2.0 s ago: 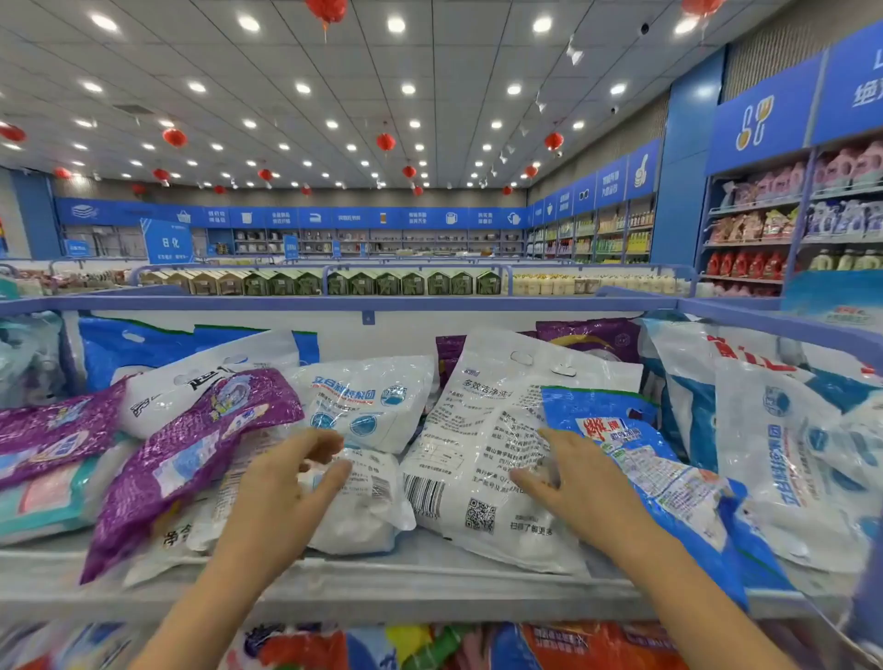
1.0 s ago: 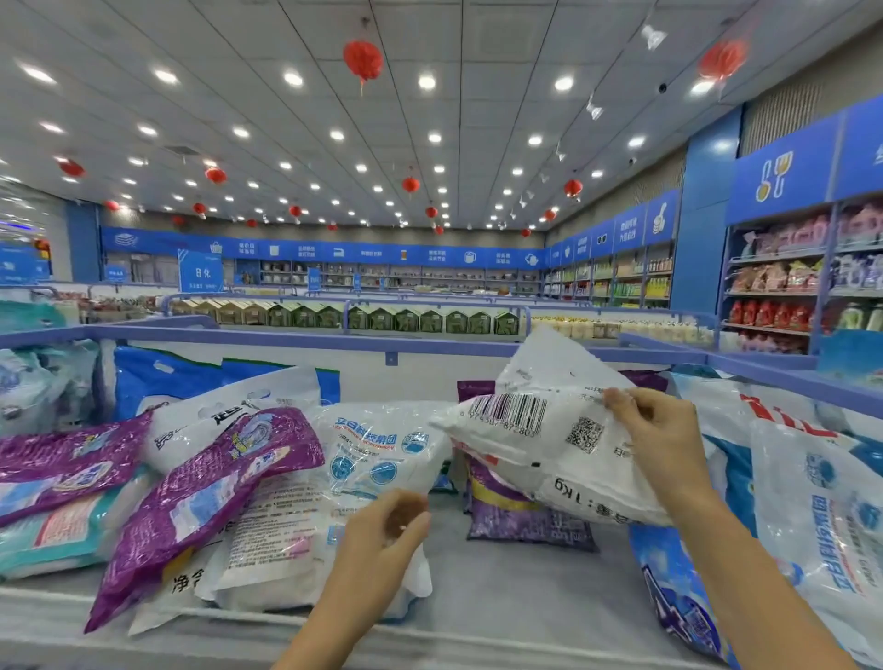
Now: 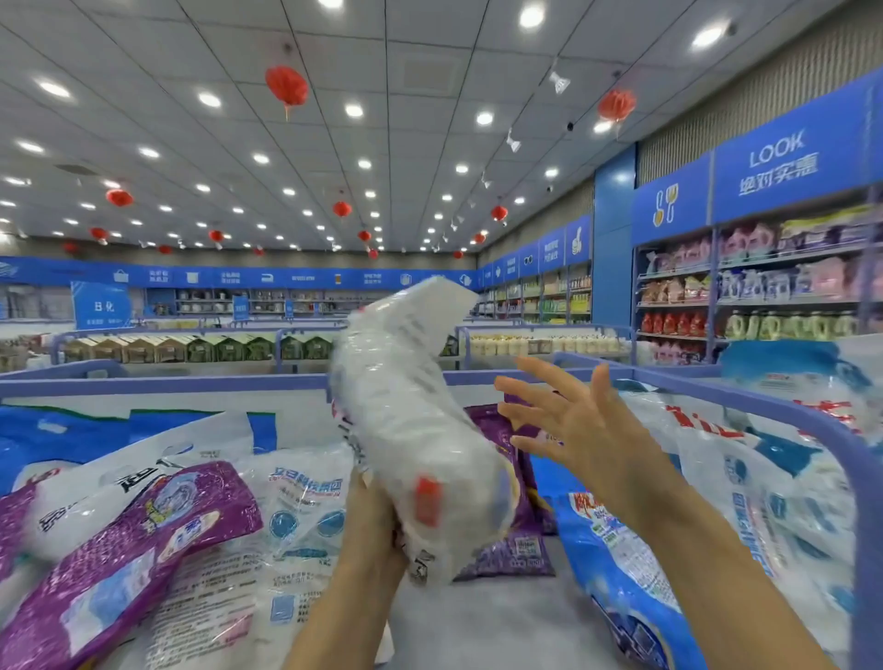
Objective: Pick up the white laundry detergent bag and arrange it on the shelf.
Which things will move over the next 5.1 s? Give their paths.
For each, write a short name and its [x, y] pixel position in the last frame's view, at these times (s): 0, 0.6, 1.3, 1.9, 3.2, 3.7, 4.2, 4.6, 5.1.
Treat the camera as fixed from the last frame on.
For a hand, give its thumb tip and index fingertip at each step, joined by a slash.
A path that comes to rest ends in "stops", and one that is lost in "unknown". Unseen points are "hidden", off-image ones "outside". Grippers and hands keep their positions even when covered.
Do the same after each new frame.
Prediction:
white washing powder bag: [414, 428] [441, 467] [473, 457] [481, 462] [541, 531] outside hidden hidden outside
left hand: [401, 440]/[405, 440] [359, 398]/[354, 401] [385, 381]/[382, 389] [427, 537]/[390, 500] [372, 535]/[359, 599] outside unknown
right hand: [594, 374]/[507, 360] [502, 470]/[501, 422] [572, 416]/[564, 402] [575, 389]/[569, 386] [672, 237]/[773, 142] outside unknown

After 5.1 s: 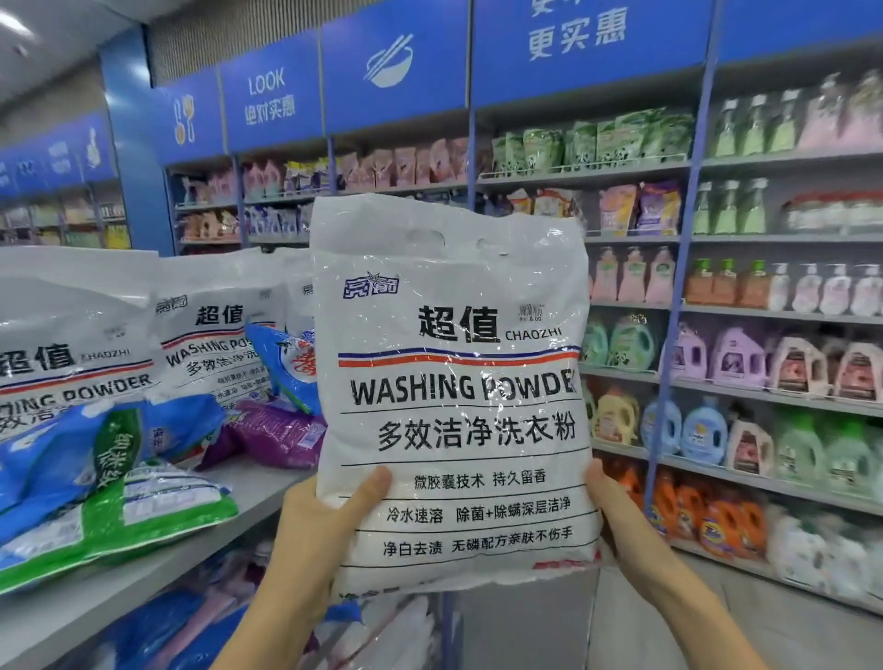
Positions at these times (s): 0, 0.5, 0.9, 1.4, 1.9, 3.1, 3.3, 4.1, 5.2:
white washing powder bag: [455, 394] [412, 335] [400, 309] [367, 324] [366, 334] stops
left hand: [387, 482]/[385, 475] [385, 380]/[381, 383] [396, 340]/[381, 339] [351, 351]/[347, 352] [374, 377]/[358, 368] [347, 354]/[351, 369] [357, 344]/[353, 350] [339, 331]/[342, 361] [218, 426]/[234, 430]
right hand: [576, 466]/[539, 461] [484, 354]/[461, 365] [454, 316]/[432, 324] [411, 323]/[401, 322] [413, 334]/[404, 341] [413, 334]/[409, 337] [406, 326]/[397, 332] [415, 325]/[410, 324] [305, 370]/[297, 372]

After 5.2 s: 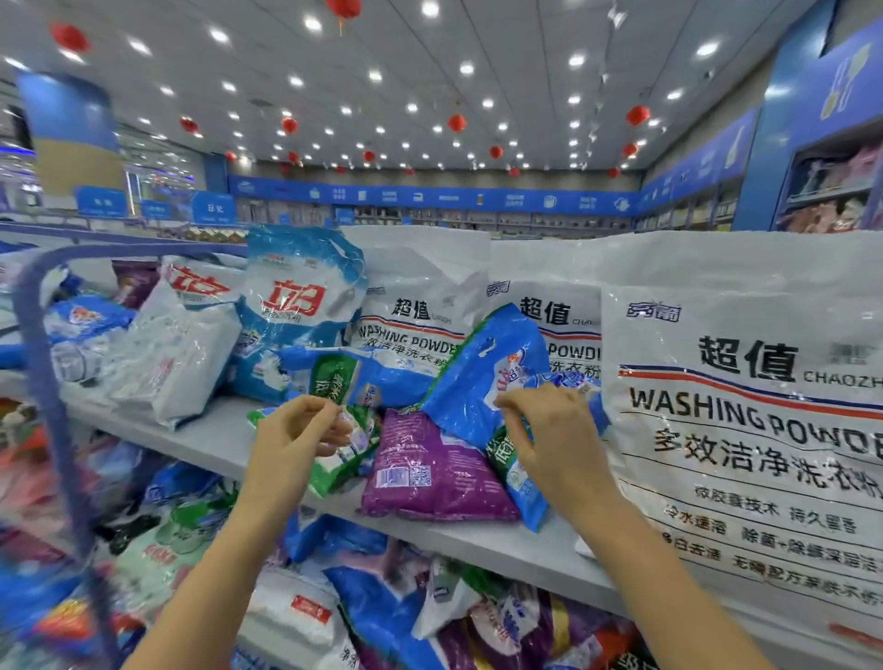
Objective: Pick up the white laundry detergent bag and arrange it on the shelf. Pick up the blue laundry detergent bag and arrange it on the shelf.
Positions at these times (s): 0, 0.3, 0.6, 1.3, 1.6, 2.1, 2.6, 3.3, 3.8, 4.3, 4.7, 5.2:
blue laundry detergent bag: [497, 394] [497, 394] [504, 399] [359, 265] [261, 286] [30, 354] outside outside outside outside outside outside
left hand: [335, 406]/[345, 419] [306, 402]/[310, 412] [306, 388]/[309, 396] [340, 366]/[363, 321] [259, 398]/[280, 363] [65, 475]/[69, 450] outside outside outside outside outside outside
right hand: [505, 410]/[498, 407] [444, 380]/[418, 359] [483, 350]/[487, 341] [414, 144]/[423, 154] [281, 136]/[305, 137] [41, 204]/[65, 180] outside outside outside outside outside outside/[12, 253]

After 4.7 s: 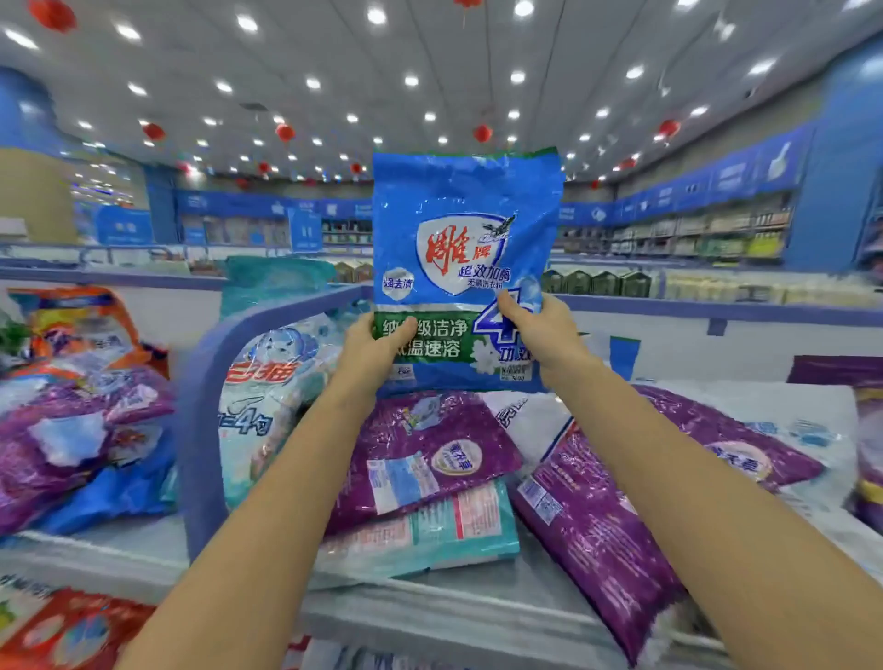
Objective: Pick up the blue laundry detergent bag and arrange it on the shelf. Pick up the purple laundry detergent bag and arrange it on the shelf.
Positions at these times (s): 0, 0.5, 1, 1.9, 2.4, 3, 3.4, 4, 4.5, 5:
blue laundry detergent bag: [462, 273] [460, 319] [435, 351] [421, 344] stops
purple lavender detergent bag: [628, 504] [628, 504] [628, 504] [639, 479] [620, 414] [783, 352] outside outside outside outside
left hand: [413, 321]/[406, 316] [419, 354]/[409, 347] [393, 377]/[385, 378] [699, 572]/[617, 467] [662, 509]/[569, 435] [809, 472]/[806, 464] outside outside outside/[868, 511] outside/[879, 503]
right hand: [499, 290]/[504, 306] [483, 336]/[493, 346] [485, 359]/[502, 346] [739, 419]/[735, 412] [665, 274]/[673, 272] outside outside outside outside outside

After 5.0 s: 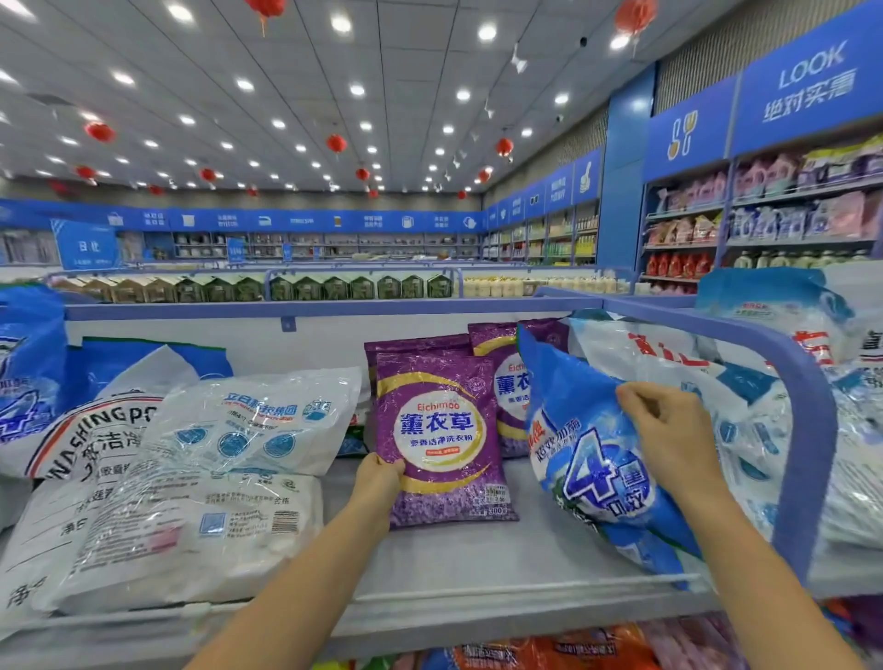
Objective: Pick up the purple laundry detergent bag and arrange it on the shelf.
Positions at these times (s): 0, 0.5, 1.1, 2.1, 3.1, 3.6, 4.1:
purple lavender detergent bag: [441, 437] [416, 445] stops
blue laundry detergent bag: [600, 453] [545, 375] [485, 386] [262, 316] outside outside outside
left hand: [403, 466]/[400, 457] [478, 413]/[491, 407] [440, 414]/[416, 406] [173, 347]/[144, 356] outside outside outside
right hand: [617, 385]/[611, 414] [614, 349]/[591, 348] [548, 469]/[549, 430] [339, 277]/[317, 287] [31, 323]/[54, 304] outside outside

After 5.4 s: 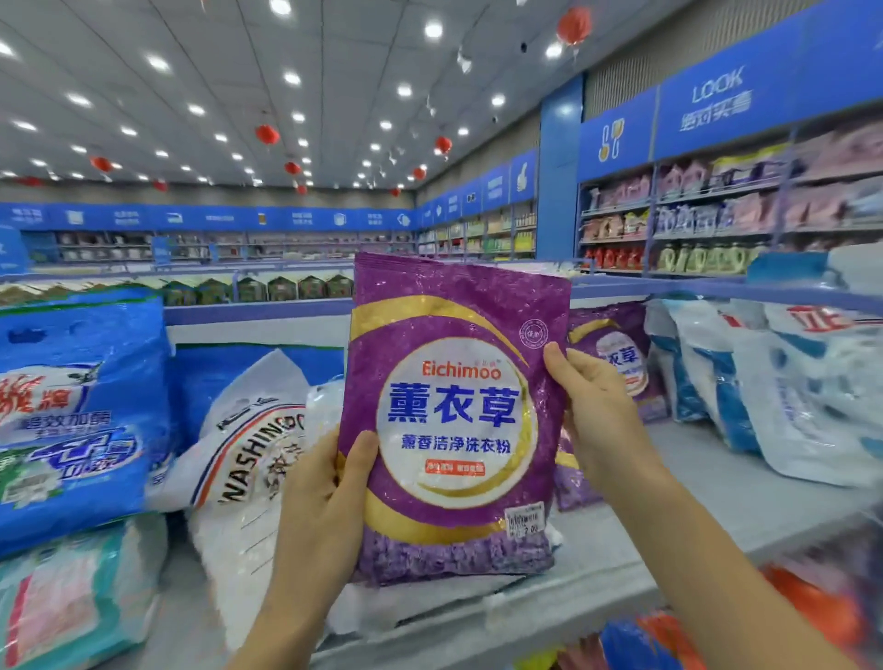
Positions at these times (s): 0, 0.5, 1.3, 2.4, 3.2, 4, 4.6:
purple lavender detergent bag: [570, 477] [570, 477] [570, 477] [590, 428] [661, 398] [666, 395] [679, 393]
purple lavender detergent bag: [455, 419] [653, 375] [643, 383] [629, 321] stops
left hand: [368, 428]/[394, 445] [594, 389]/[609, 395] [609, 389]/[596, 398] [595, 395]/[583, 399] [658, 441]/[626, 411] [642, 426]/[612, 408] [445, 478]/[396, 456]
right hand: [538, 344]/[512, 364] [711, 390]/[704, 379] [664, 395]/[663, 371] [634, 423]/[616, 406] [702, 425]/[689, 370] [671, 416]/[665, 376] [509, 410]/[498, 414]

